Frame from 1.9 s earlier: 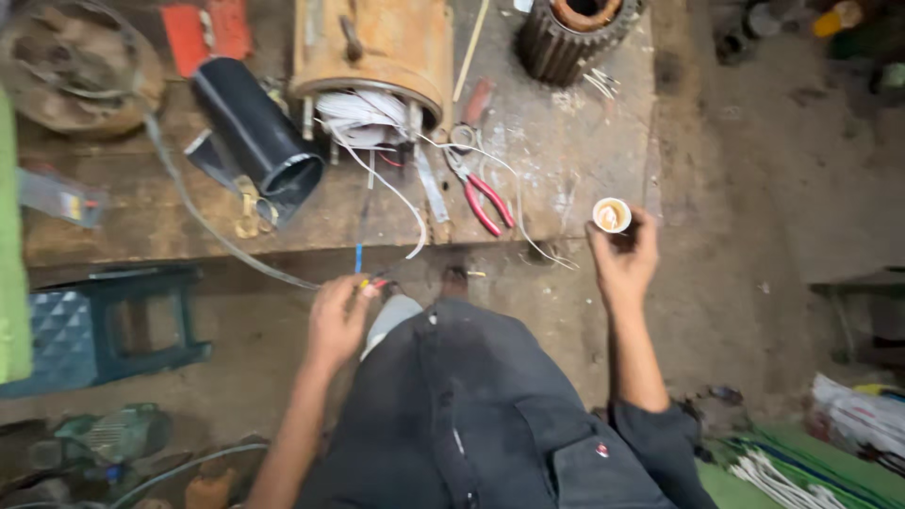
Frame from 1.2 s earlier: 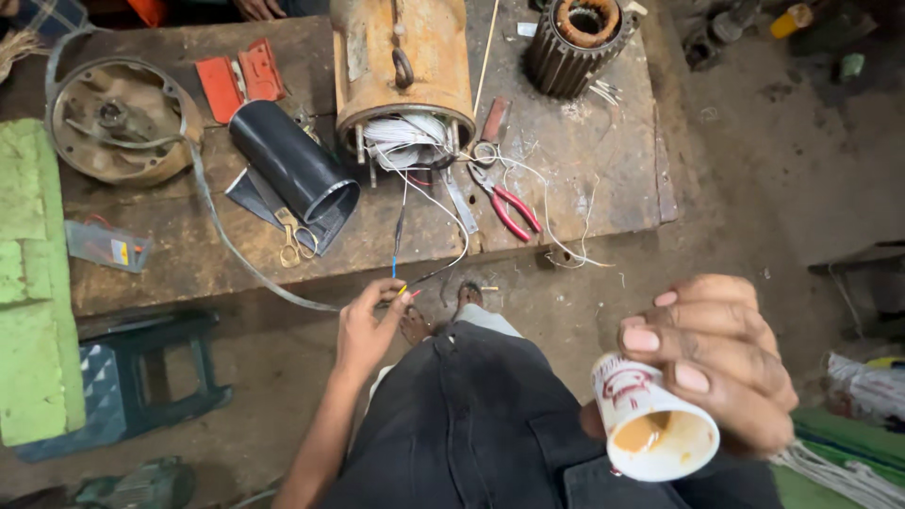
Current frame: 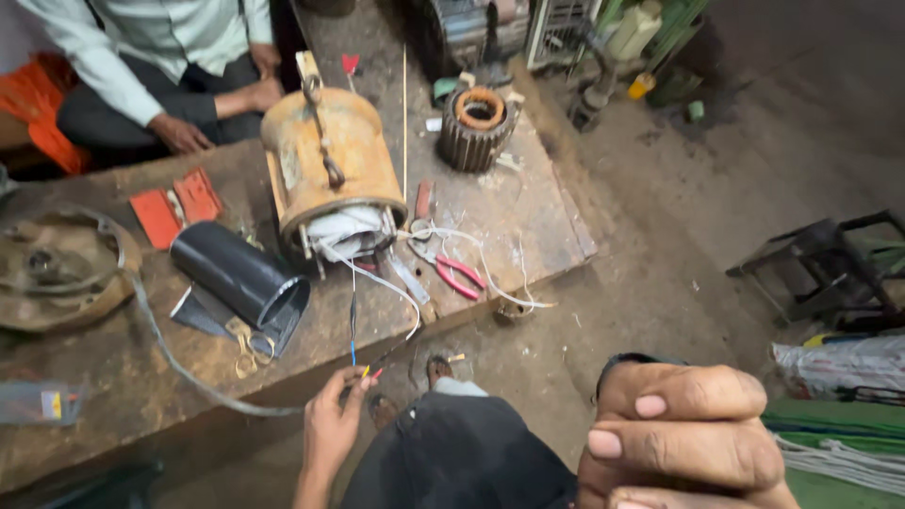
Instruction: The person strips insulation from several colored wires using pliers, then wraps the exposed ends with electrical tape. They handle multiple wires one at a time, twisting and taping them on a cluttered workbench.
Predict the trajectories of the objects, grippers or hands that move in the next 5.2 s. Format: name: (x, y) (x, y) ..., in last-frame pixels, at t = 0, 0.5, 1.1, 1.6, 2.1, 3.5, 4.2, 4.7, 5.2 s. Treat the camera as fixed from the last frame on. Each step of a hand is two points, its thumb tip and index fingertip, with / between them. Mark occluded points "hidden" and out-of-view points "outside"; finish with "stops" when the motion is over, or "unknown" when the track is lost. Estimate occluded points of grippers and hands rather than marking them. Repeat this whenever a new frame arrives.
small white paper cup: hidden hidden (607, 284) (655, 348) hidden hidden hidden hidden hidden
black electrical tape roll: (421, 229) (421, 229) (421, 229) (421, 229) (421, 229) (459, 331) (452, 353) (472, 268) (426, 310)
grey cable with colored wire ends: (226, 400) (172, 347) (251, 383) (279, 380) (323, 366) (273, 395) (267, 391) (281, 386) (272, 384)
left hand: (366, 378)/(361, 370) (373, 352)/(370, 344) (378, 387)/(374, 378) (376, 388)/(370, 385) (400, 369)/(396, 371) (399, 374)/(400, 357) (403, 354)/(397, 347) (405, 349)/(403, 337) (391, 343)/(378, 314)
right hand: (641, 392)/(629, 470) (584, 393)/(607, 418) (595, 306)/(617, 269) (667, 359)/(640, 349) (618, 69)/(639, 54) (456, 348)/(452, 339) (447, 375)/(446, 362) (476, 302)/(460, 293) (420, 335)/(420, 326)

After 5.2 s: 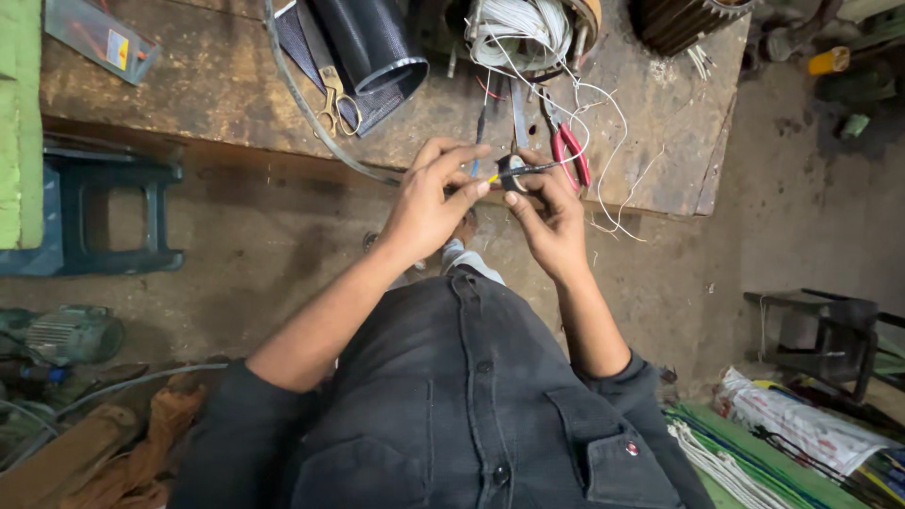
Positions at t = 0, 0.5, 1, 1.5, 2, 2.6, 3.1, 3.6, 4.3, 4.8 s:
black electrical tape roll: (513, 174) (516, 188) (500, 144) (521, 179) (500, 151) (496, 143) (520, 187) (503, 141) (507, 135) (514, 170)
grey cable with colored wire ends: (344, 157) (352, 160) (350, 156) (362, 156) (355, 156) (349, 155) (351, 150) (355, 157) stops
left hand: (482, 188)/(486, 149) (490, 185)/(496, 170) (496, 174)/(484, 174) (501, 194)/(503, 176) (503, 181)/(494, 170) (494, 165)/(476, 173) (496, 172)/(492, 165) (502, 156)/(493, 161) (511, 166)/(502, 148) (498, 165)/(489, 165)
right hand: (508, 197)/(514, 189) (512, 213)/(518, 203) (510, 203)/(545, 147) (534, 211)/(568, 158) (522, 187)/(530, 183) (534, 200)/(549, 200) (527, 195)/(543, 193) (516, 182)/(534, 180) (539, 169)/(546, 152) (533, 178)/(553, 158)

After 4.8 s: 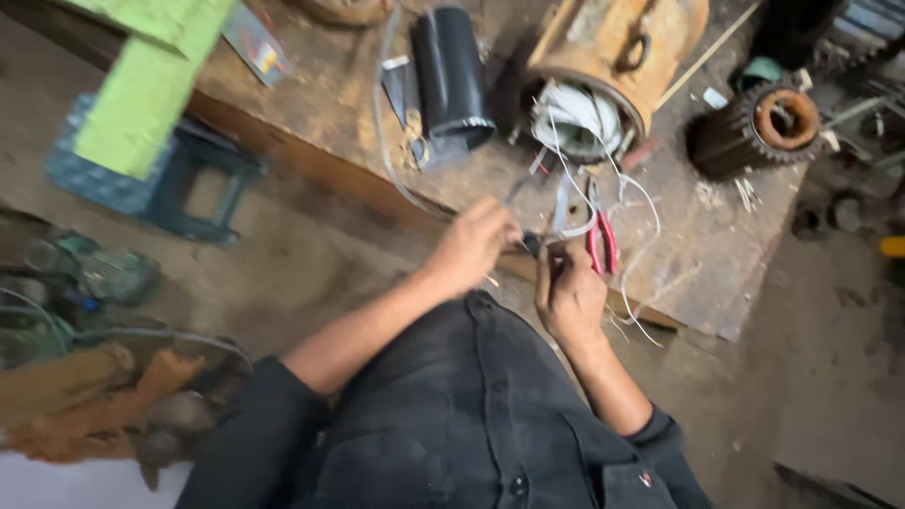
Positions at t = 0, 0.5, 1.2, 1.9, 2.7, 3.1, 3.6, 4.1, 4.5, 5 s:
black electrical tape roll: (533, 243) (525, 216) (528, 218) (523, 217) (514, 234) (524, 223) (528, 261) (525, 254) (534, 275) (559, 270)
grey cable with colored wire ends: (402, 189) (407, 200) (396, 197) (396, 196) (395, 190) (394, 191) (396, 194) (403, 198) (416, 211) (415, 217)
left hand: (516, 232)/(508, 230) (517, 223)/(512, 219) (514, 230)/(495, 230) (503, 234)/(492, 234) (507, 236)/(496, 238) (507, 250)/(491, 244) (505, 251)/(501, 241) (523, 247)/(504, 244) (531, 262)/(519, 252) (528, 268)/(523, 263)
right hand: (545, 253)/(567, 240) (548, 259)/(564, 266) (546, 255)/(559, 247) (545, 253)/(555, 253) (523, 260)/(535, 258) (563, 254)/(570, 243) (544, 256)/(557, 253) (525, 273)/(537, 261) (520, 279)/(528, 252) (532, 283)/(534, 280)

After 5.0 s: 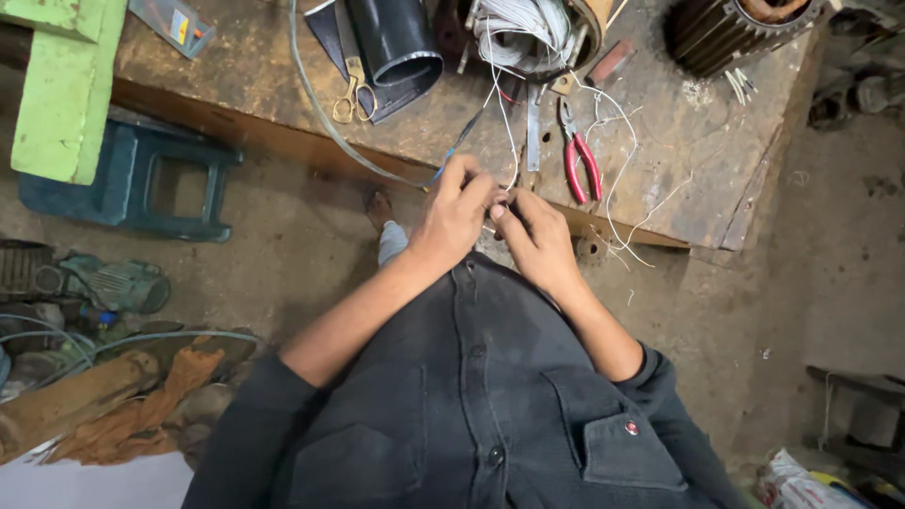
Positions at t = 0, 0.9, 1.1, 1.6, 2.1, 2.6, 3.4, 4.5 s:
black electrical tape roll: (523, 191) (573, 164) (606, 145) (519, 192) (486, 199) (469, 210) (464, 197) (471, 155)
grey cable with colored wire ends: (365, 161) (349, 152) (341, 152) (345, 153) (329, 135) (316, 134) (327, 135) (327, 136)
left hand: (494, 197)/(487, 192) (458, 177)/(456, 164) (455, 185)/(445, 169) (429, 188)/(441, 183) (458, 198)/(457, 178) (439, 191)/(431, 179) (447, 176)/(454, 165) (469, 174)/(455, 176)
right hand: (498, 210)/(501, 208) (597, 127)/(568, 138) (638, 103)/(602, 115) (551, 177)/(529, 184) (471, 221)/(487, 213) (462, 231)/(477, 228) (459, 229)/(464, 210) (494, 196)/(509, 195)

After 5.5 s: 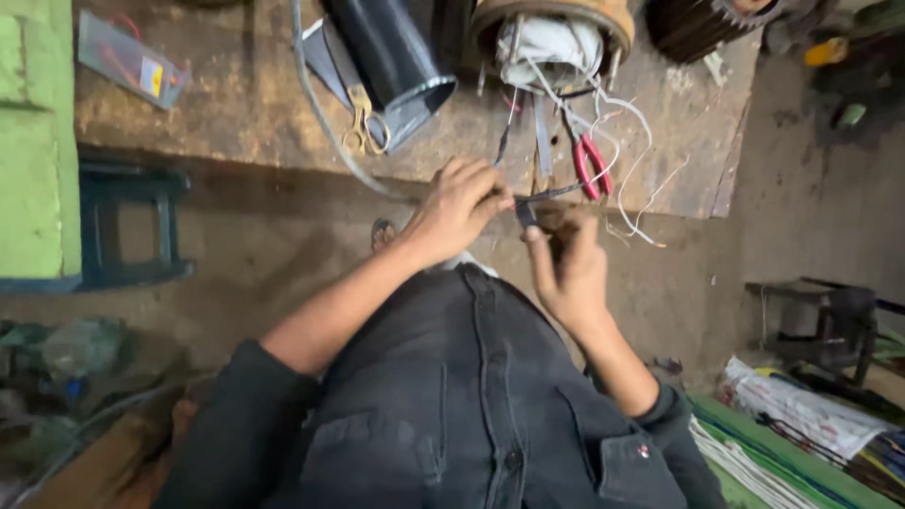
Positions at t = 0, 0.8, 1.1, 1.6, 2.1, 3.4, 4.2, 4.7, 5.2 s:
black electrical tape roll: (526, 216) (525, 219) (523, 162) (518, 212) (500, 173) (504, 178) (500, 169) (506, 182) (515, 214)
left hand: (508, 205)/(499, 194) (500, 212)/(503, 192) (516, 187)/(500, 187) (498, 200)/(502, 186) (505, 188)/(496, 200) (505, 209)/(491, 194) (501, 186)/(484, 187) (501, 216)/(486, 201) (494, 204)/(484, 196)
right hand: (532, 228)/(550, 212) (539, 232)/(556, 224) (551, 227)/(569, 222) (540, 224)/(558, 213) (515, 215)/(529, 207) (545, 212)/(562, 202) (537, 208)/(554, 204) (558, 217)/(568, 198) (540, 209)/(557, 199)

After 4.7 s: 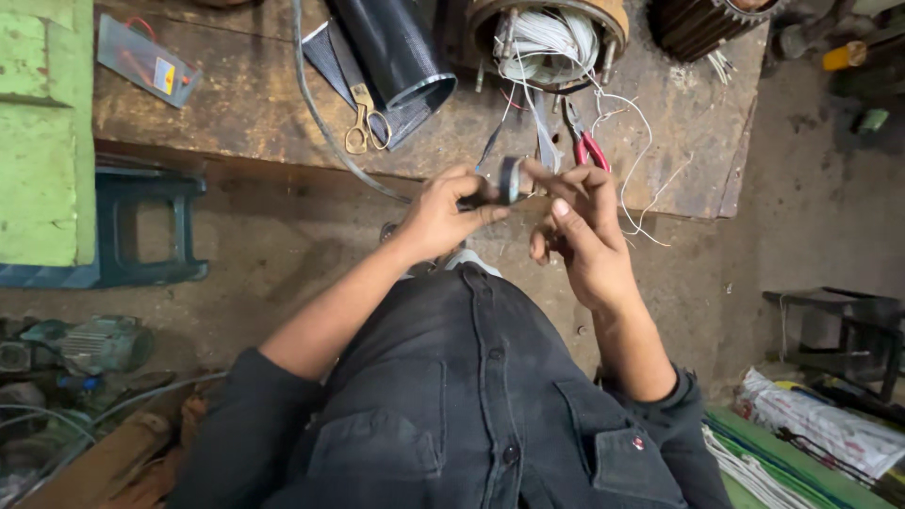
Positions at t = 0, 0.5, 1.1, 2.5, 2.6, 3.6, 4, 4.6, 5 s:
black electrical tape roll: (509, 180) (518, 212) (526, 199) (524, 174) (530, 194) hidden hidden (576, 160) (572, 141)
grey cable with colored wire ends: (356, 171) (355, 172) (384, 185) (391, 190) (385, 186) (396, 187) (405, 190) (413, 184) (401, 176)
left hand: (504, 214)/(489, 199) (497, 202)/(487, 195) (512, 195)/(498, 189) (515, 187)/(501, 182) (513, 193)/(503, 185) (530, 198)/(512, 197) (529, 205)/(524, 204) (513, 209)/(501, 202) (479, 193)/(473, 178)
right hand: (561, 214)/(572, 195) (543, 206)/(561, 196) (536, 211)/(547, 195) (536, 199)/(542, 183) (545, 194)/(556, 182) (533, 216)/(525, 196) (550, 219)/(549, 215) (571, 165)/(574, 146) (539, 166)/(540, 163)

